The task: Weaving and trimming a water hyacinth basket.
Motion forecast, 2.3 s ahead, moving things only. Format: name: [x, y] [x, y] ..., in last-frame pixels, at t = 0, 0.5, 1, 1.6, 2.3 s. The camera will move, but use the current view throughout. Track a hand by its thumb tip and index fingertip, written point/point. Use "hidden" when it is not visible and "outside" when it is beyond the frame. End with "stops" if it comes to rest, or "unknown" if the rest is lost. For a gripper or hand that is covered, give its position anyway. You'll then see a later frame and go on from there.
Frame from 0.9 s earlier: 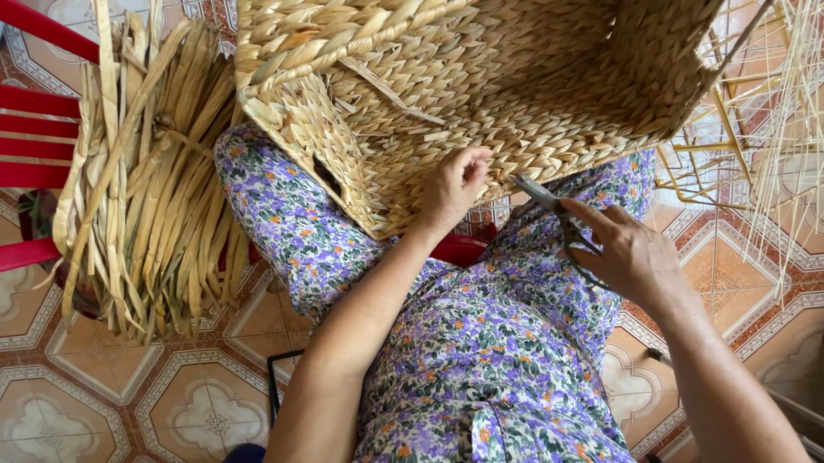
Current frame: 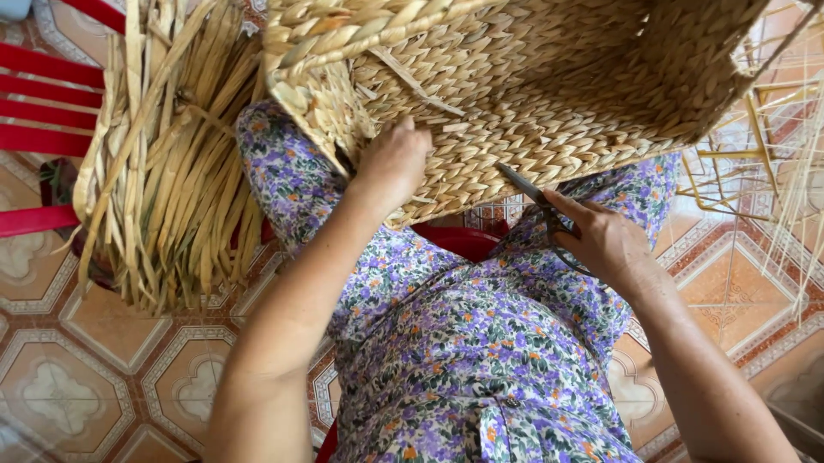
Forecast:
metal scissors: [543, 208] [495, 222] [476, 226] [512, 193] [488, 152]
left hand: [414, 161]/[416, 162] [405, 194]/[406, 198] [423, 173]/[419, 178] [441, 128]/[437, 133] [452, 125]/[443, 127]
right hand: [552, 239]/[548, 192] [509, 251]/[497, 203] [489, 247]/[476, 205] [525, 219]/[519, 176] [495, 183]/[497, 140]

